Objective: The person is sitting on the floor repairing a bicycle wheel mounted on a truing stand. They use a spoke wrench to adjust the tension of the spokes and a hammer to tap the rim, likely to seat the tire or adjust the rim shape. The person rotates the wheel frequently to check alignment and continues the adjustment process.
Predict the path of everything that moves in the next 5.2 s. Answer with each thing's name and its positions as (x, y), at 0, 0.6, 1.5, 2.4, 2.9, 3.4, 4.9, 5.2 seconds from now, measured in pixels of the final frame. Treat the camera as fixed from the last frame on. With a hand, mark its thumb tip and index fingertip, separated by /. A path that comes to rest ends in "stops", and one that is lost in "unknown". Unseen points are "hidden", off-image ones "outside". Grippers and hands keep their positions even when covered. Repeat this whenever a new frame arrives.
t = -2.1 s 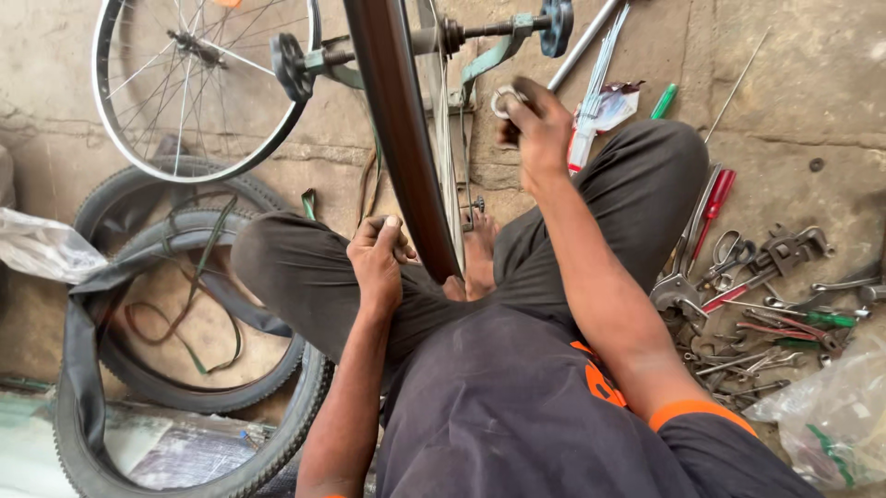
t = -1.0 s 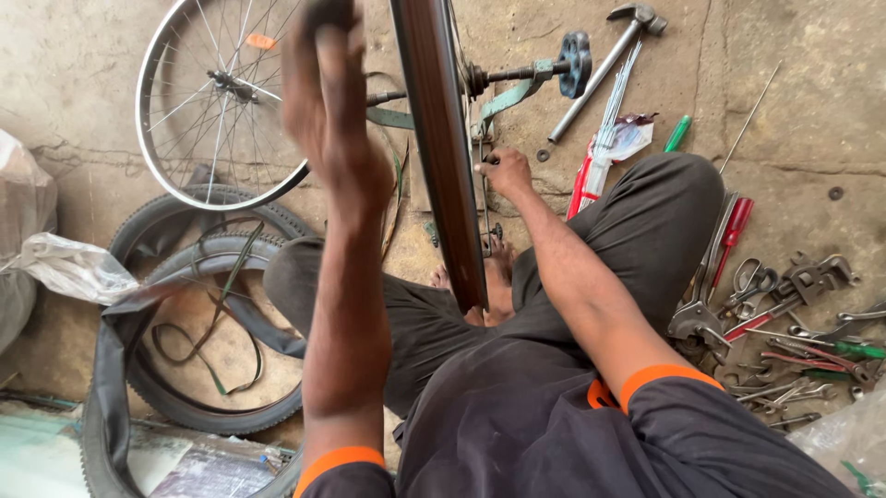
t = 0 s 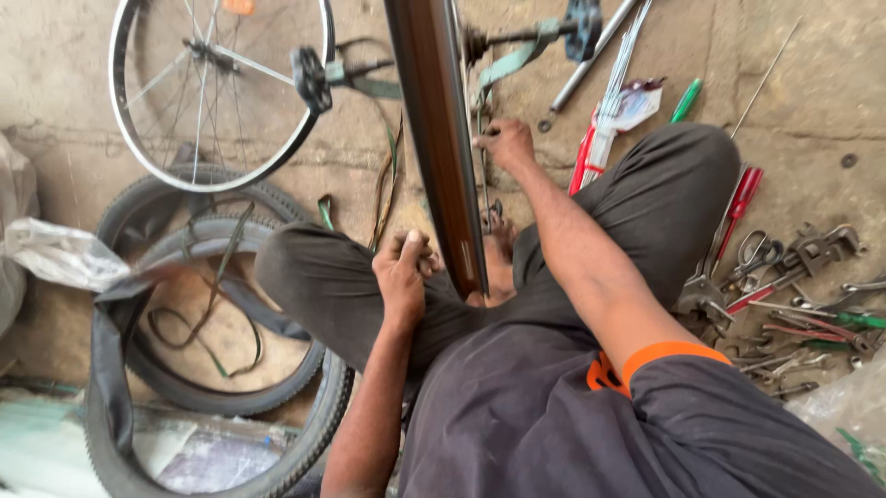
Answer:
rusty bicycle wheel without tire: (443, 131) (445, 130) (444, 131) (433, 131) (424, 136) (432, 142) (432, 128) (403, 125)
left hand: (413, 232)/(425, 241) (454, 261)/(454, 249) (471, 280)/(465, 253) (445, 200)/(459, 219) (417, 229)/(437, 234) (464, 273)/(445, 256) (477, 173)/(384, 85) (443, 167)/(339, 76)
right hand: (473, 142)/(488, 134) (474, 140)/(485, 139) (475, 142)/(486, 142) (471, 144)/(484, 141) stops

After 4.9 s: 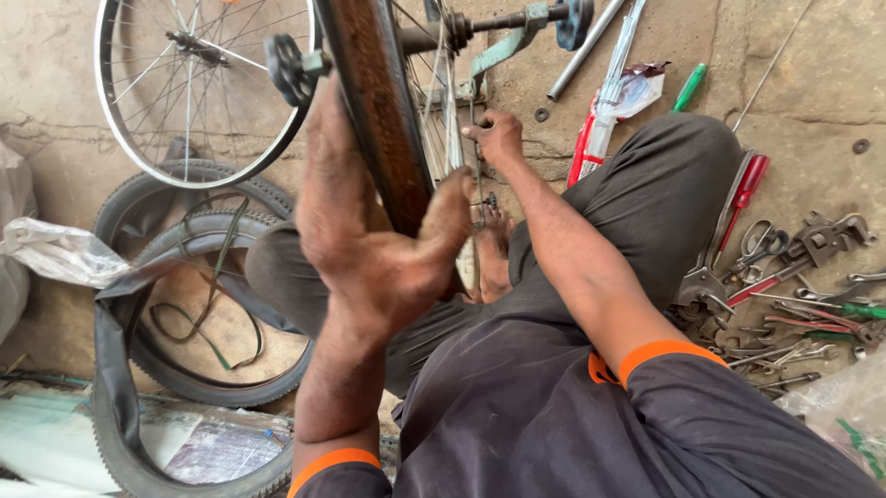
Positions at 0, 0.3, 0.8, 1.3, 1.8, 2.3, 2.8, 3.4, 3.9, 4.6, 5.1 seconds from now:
rusty bicycle wheel without tire: (401, 125) (372, 121) (415, 124) (447, 125) (457, 122) (436, 118) (442, 116) (437, 109) (442, 115) stops
left hand: (455, 170)/(343, 80) (418, 165)/(298, 71) (403, 221)/(408, 210) (417, 237)/(418, 227) (443, 261)/(442, 235) (401, 159)/(409, 148) outside (398, 187)/(403, 182) (440, 260)/(440, 234) (450, 272)/(443, 238) (447, 260)/(441, 239)
right hand: (466, 132)/(477, 135) (463, 125)/(478, 131) (466, 124)/(481, 130) (474, 120)/(482, 128) (502, 109)/(487, 122) (477, 123)/(483, 125) (481, 120)/(484, 125) (477, 118)/(484, 121) (479, 118)/(485, 125) (494, 112)/(491, 104) (482, 118)/(484, 124)

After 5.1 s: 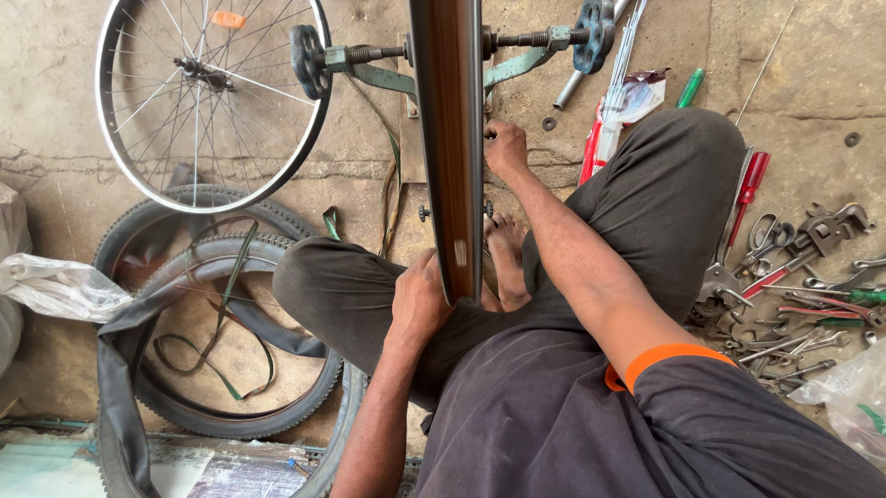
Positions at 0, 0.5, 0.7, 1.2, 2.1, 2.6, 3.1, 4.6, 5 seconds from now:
rusty bicycle wheel without tire: (451, 136) (436, 134) (438, 134) (444, 132) (438, 134) (446, 135) (432, 122) (446, 137) (446, 138)
left hand: (456, 276)/(450, 255) (442, 201)/(452, 211) (438, 191)/(449, 204) (416, 274)/(426, 248) (425, 213)/(439, 221) (454, 277)/(439, 186) (423, 237)/(442, 213) (458, 282)/(455, 261) (461, 285)/(453, 258)

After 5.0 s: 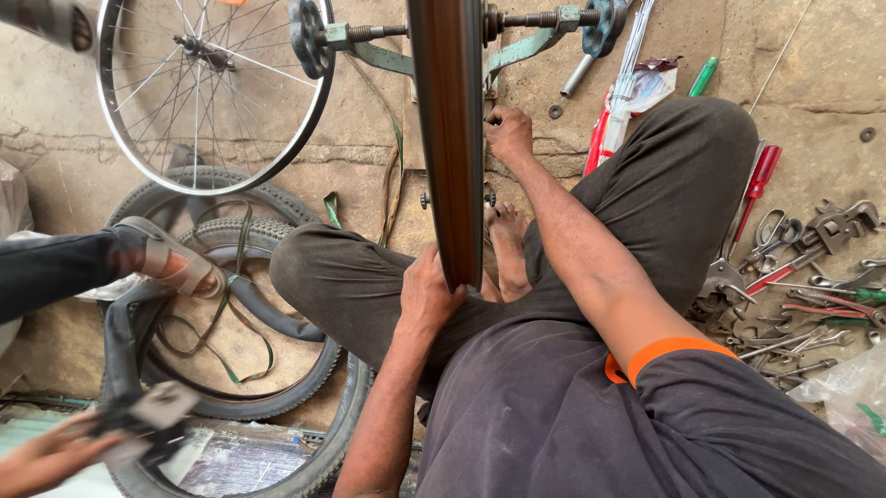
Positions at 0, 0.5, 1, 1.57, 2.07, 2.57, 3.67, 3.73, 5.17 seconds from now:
rusty bicycle wheel without tire: (450, 127) (449, 130) (469, 143) (464, 157) (497, 134) hidden (475, 140) stops
left hand: (461, 278)/(454, 251) (462, 277)/(456, 249) (458, 273)/(445, 235) (456, 254)/(450, 241) (465, 153)/(457, 137) unknown
right hand: (479, 124)/(488, 131) (480, 124)/(486, 130) (481, 129)/(489, 132) (493, 121)/(498, 123) (492, 109)/(495, 110) (490, 133)/(487, 134) (507, 120)/(497, 124) (501, 125)/(496, 130) (507, 115)/(501, 129)

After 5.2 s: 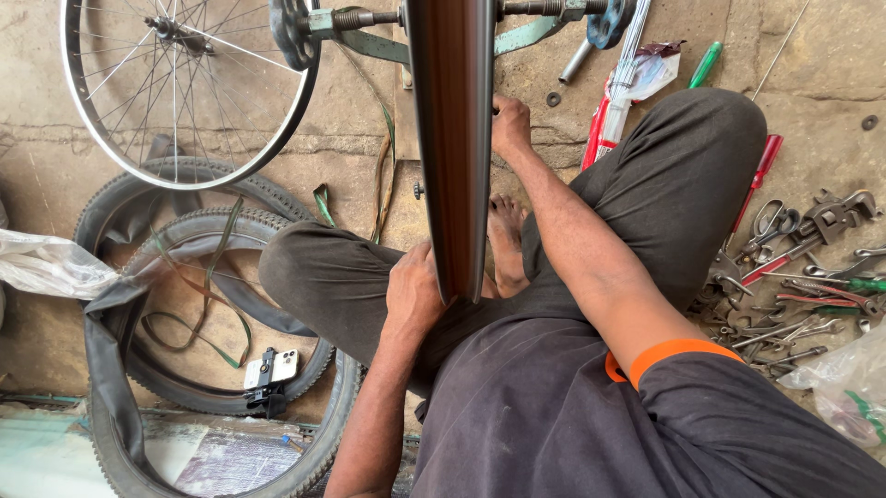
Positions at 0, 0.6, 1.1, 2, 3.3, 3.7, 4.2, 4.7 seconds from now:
left hand: (458, 274)/(446, 244) (457, 270)/(449, 247) (457, 272)/(450, 248) (463, 282)/(460, 267) (474, 335)/(444, 275) (461, 284)/(458, 266) (457, 285)/(448, 247) (454, 276)/(451, 251)
right hand: (491, 101)/(486, 115) (504, 99)/(489, 118) (483, 108)/(487, 121) (483, 97)/(480, 104) (476, 114)/(484, 118) stops

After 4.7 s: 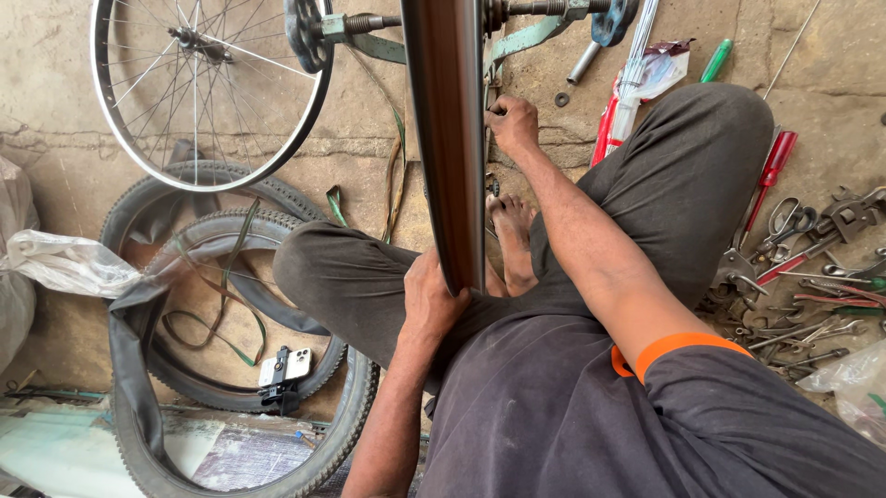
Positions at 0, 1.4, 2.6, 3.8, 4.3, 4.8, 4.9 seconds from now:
rusty bicycle wheel without tire: (448, 127) (450, 127) (451, 129) (427, 122) stops
left hand: (461, 277)/(458, 252) (433, 199)/(449, 200) (467, 264)/(439, 237) (465, 287)/(453, 274) (471, 286)/(458, 277) (454, 271)/(456, 267) (454, 273)/(456, 270)

